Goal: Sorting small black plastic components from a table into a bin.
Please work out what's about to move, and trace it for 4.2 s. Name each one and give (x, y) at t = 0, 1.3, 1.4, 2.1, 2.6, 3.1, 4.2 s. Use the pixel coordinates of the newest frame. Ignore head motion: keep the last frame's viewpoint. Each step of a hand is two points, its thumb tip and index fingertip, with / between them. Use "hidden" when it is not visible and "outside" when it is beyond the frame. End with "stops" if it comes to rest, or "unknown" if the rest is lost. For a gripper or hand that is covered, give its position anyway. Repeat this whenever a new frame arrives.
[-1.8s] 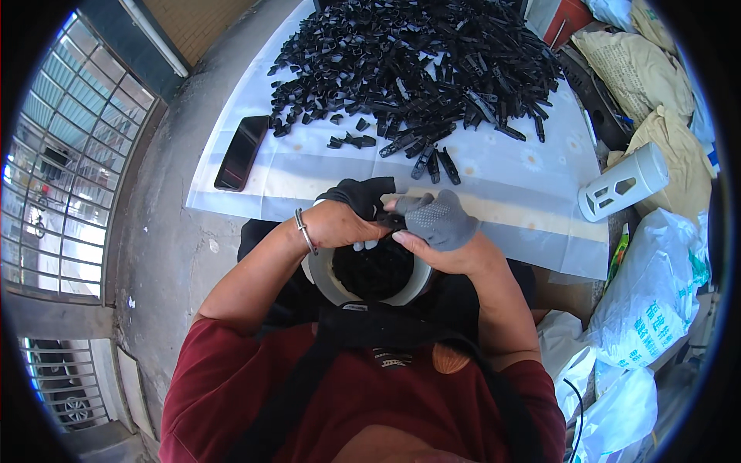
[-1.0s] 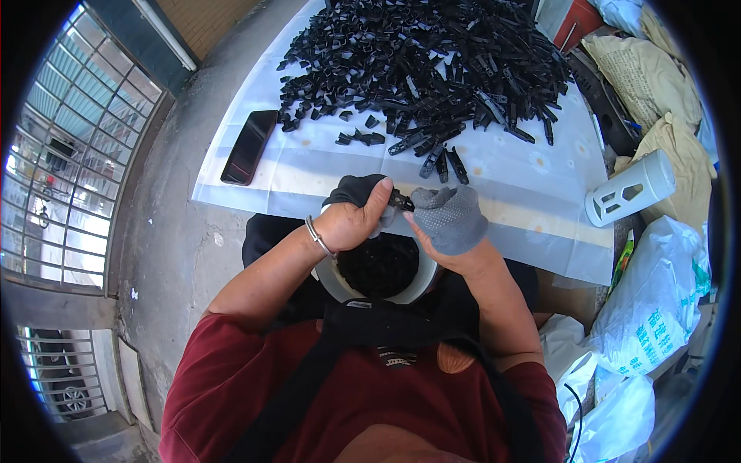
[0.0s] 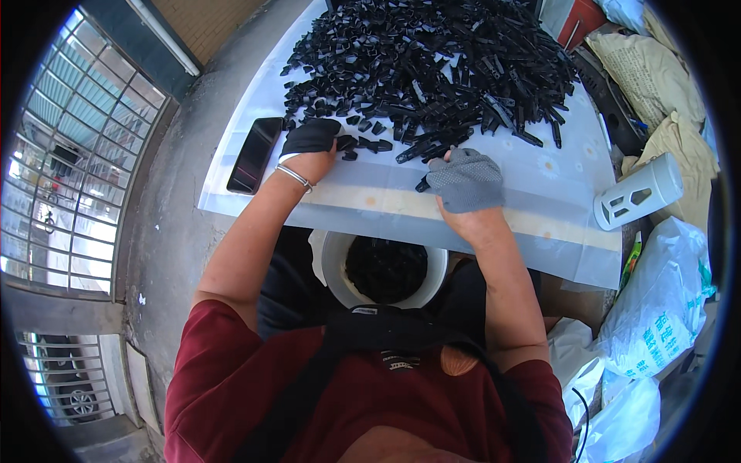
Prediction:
long black plastic clip: (426, 183) (390, 212) (392, 219) (405, 222) (403, 228) hidden hidden
long black plastic clip: (465, 176) (465, 176) (465, 176) (465, 176) (465, 176) (465, 176) (396, 220)
left hand: (332, 140)/(335, 127) (376, 215)/(377, 186) (376, 219)/(381, 189) (389, 212)/(403, 227) (386, 211)/(392, 227) (371, 220)/(353, 218) (392, 210)/(397, 207)
right hand: (449, 182)/(440, 167) (388, 222)/(391, 197) (388, 232)/(392, 208) (403, 233)/(407, 224) (413, 243)/(419, 226) (443, 216)/(438, 201) (394, 232)/(397, 211)

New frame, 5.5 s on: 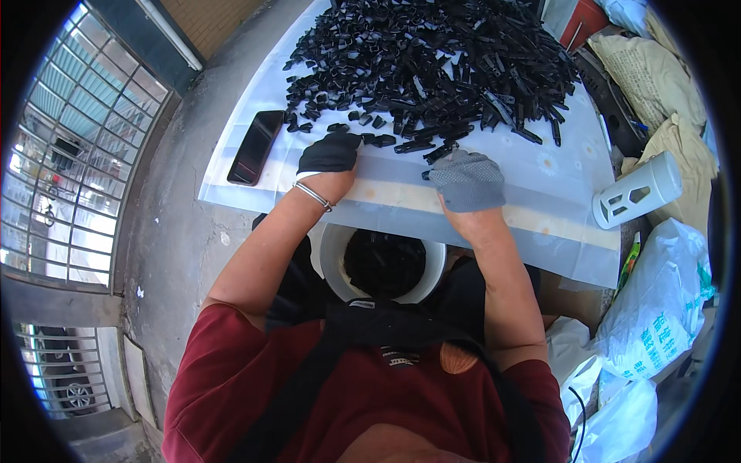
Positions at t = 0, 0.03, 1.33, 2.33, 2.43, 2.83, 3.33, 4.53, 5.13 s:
long black plastic clip: (431, 174) (431, 173) (410, 189) hidden hidden hidden hidden hidden hidden
long black plastic clip: (439, 152) (439, 152) (439, 152) (432, 155) (427, 161) (406, 185) (398, 194) hidden hidden
long black plastic clip: (413, 147) (413, 147) (413, 147) (413, 147) (413, 147) (413, 147) (413, 147) (409, 147) (386, 206)
left hand: (355, 153)/(355, 140) (352, 153)/(354, 140) (388, 179)/(400, 199) (374, 144)/(368, 135) (377, 141)/(373, 131) (380, 178)/(374, 160) (378, 180)/(390, 201) (371, 141)/(365, 130) (385, 200)/(386, 167)
right hand: (447, 182)/(442, 167) (446, 182)/(442, 167) (411, 206)/(414, 193) (431, 162)/(439, 152) (429, 165)/(439, 151) (417, 196)/(417, 176) (400, 210)/(405, 198) (422, 161)/(424, 153) (393, 214)/(392, 194)

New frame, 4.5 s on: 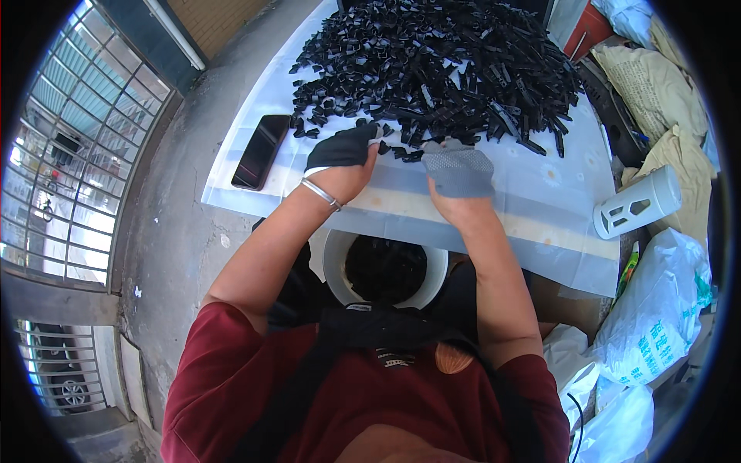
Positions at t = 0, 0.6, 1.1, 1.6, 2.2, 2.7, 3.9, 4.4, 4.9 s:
long black plastic clip: (416, 155) (393, 214) (399, 202) (388, 215) hidden hidden hidden hidden hidden
long black plastic clip: hidden (439, 146) (439, 146) (439, 146) (428, 156) (399, 196) (382, 225) hidden hidden
small black plastic cap: (398, 152) (398, 152) (398, 152) (398, 152) (396, 151) (389, 190) hidden hidden hidden
left hand: (377, 149)/(372, 137) (391, 208)/(392, 175) (371, 181)/(380, 206) (384, 200)/(378, 214) (390, 165)/(392, 151) (394, 186)/(398, 178) (381, 198)/(367, 201) (388, 150)/(394, 144) (388, 167)/(389, 161)
right hand: (427, 169)/(430, 161) (399, 222)/(398, 202) (408, 216)/(414, 204) (390, 230)/(391, 218) (438, 180)/(437, 165) (401, 210)/(407, 189) (403, 214)/(409, 197) (443, 168)/(453, 163) (443, 171)/(450, 161)

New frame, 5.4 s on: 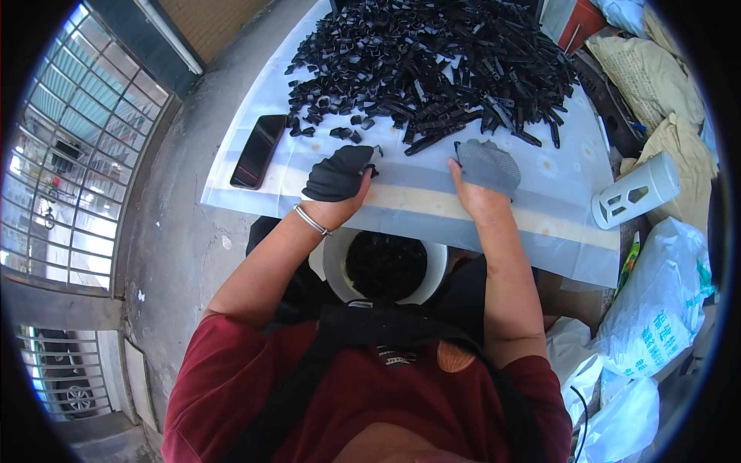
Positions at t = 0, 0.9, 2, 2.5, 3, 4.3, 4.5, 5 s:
long black plastic clip: (457, 150) (398, 198) (389, 211) hidden hidden hidden hidden hidden
long black plastic clip: (424, 144) (424, 144) (424, 144) (415, 151) (412, 170) (384, 201) (393, 186) hidden
small black plastic cap: (372, 170) (384, 193) hidden hidden hidden hidden hidden hidden
small black plastic cap: (379, 152) (379, 152) (379, 152) (382, 153) (370, 169) hidden hidden hidden
left hand: (368, 171)/(370, 157) (375, 179)/(386, 203) (380, 195)/(379, 209) (380, 152)/(379, 141) (367, 165)/(371, 153) (349, 187)/(346, 184) (352, 202)/(350, 193) (401, 186)/(396, 175)
right hand: (457, 160)/(467, 153) (407, 212)/(411, 201) (394, 225)/(395, 216) (436, 153)/(433, 144) (418, 181)/(422, 167) (394, 204)/(397, 188) (389, 201)/(400, 187) (426, 177)/(436, 169)

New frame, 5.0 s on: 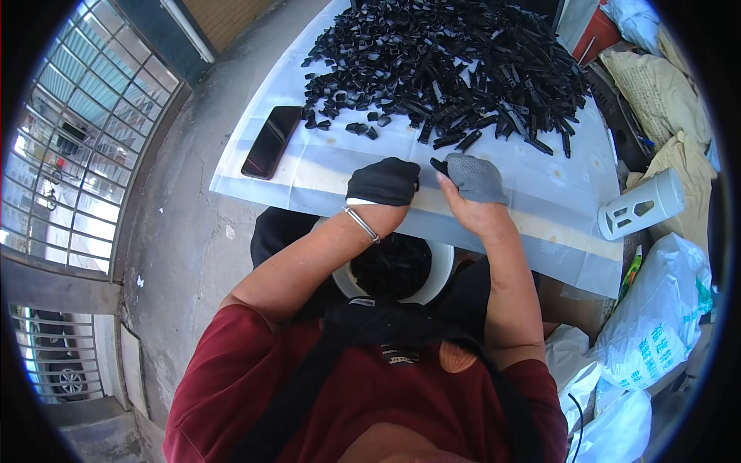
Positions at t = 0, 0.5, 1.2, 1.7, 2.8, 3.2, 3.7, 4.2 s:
long black plastic clip: (441, 167) (422, 194) (409, 193) (381, 214) hidden hidden hidden hidden
long black plastic clip: (469, 141) (469, 141) (469, 141) (469, 141) (470, 154) (444, 183) (417, 192) (413, 186)
left hand: (414, 183)/(409, 171) (409, 189)/(407, 162) (394, 172)/(395, 200) (384, 155)/(366, 160) (357, 126)/(358, 120) (405, 173)/(402, 174) (410, 177)/(410, 200) (400, 163)/(401, 190)
right hand: (439, 176)/(449, 169) (422, 202)/(427, 186) (416, 208)/(419, 191) (395, 222)/(397, 212) (470, 166)/(476, 159) (437, 188)/(443, 169) (415, 205)/(419, 186) (420, 205)/(423, 197)

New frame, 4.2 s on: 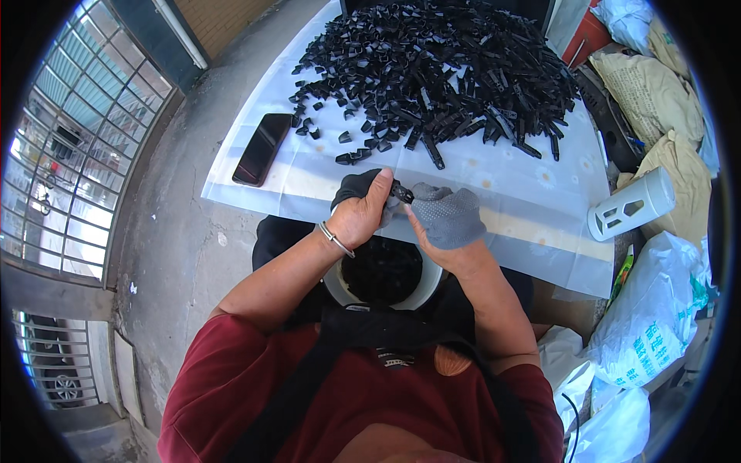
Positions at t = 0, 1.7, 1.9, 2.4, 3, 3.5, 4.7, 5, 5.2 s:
long black plastic clip: (434, 154) (401, 200) (398, 196) (394, 195) (376, 208) hidden hidden hidden hidden
long black plastic clip: hidden hidden hidden hidden hidden (414, 164) (387, 196) stops
small black plastic cap: hidden (364, 172) (364, 172) (364, 172) (364, 172) hidden (376, 190) (379, 190) hidden
left hand: (388, 170)/(389, 196) (387, 206)/(388, 192) (385, 190)/(387, 197) (379, 177)/(380, 197) (355, 177)/(346, 178) (357, 173)/(368, 162) (372, 174)/(374, 193) (374, 173)/(374, 198) (380, 182)/(377, 201)
right hand: (407, 211)/(411, 203) (394, 208)/(400, 190) (396, 205)/(399, 193) (406, 212)/(410, 205) (394, 195)/(400, 184) (425, 174)/(422, 163) (397, 214)/(402, 198) (401, 213)/(407, 203) (392, 214)/(396, 205)

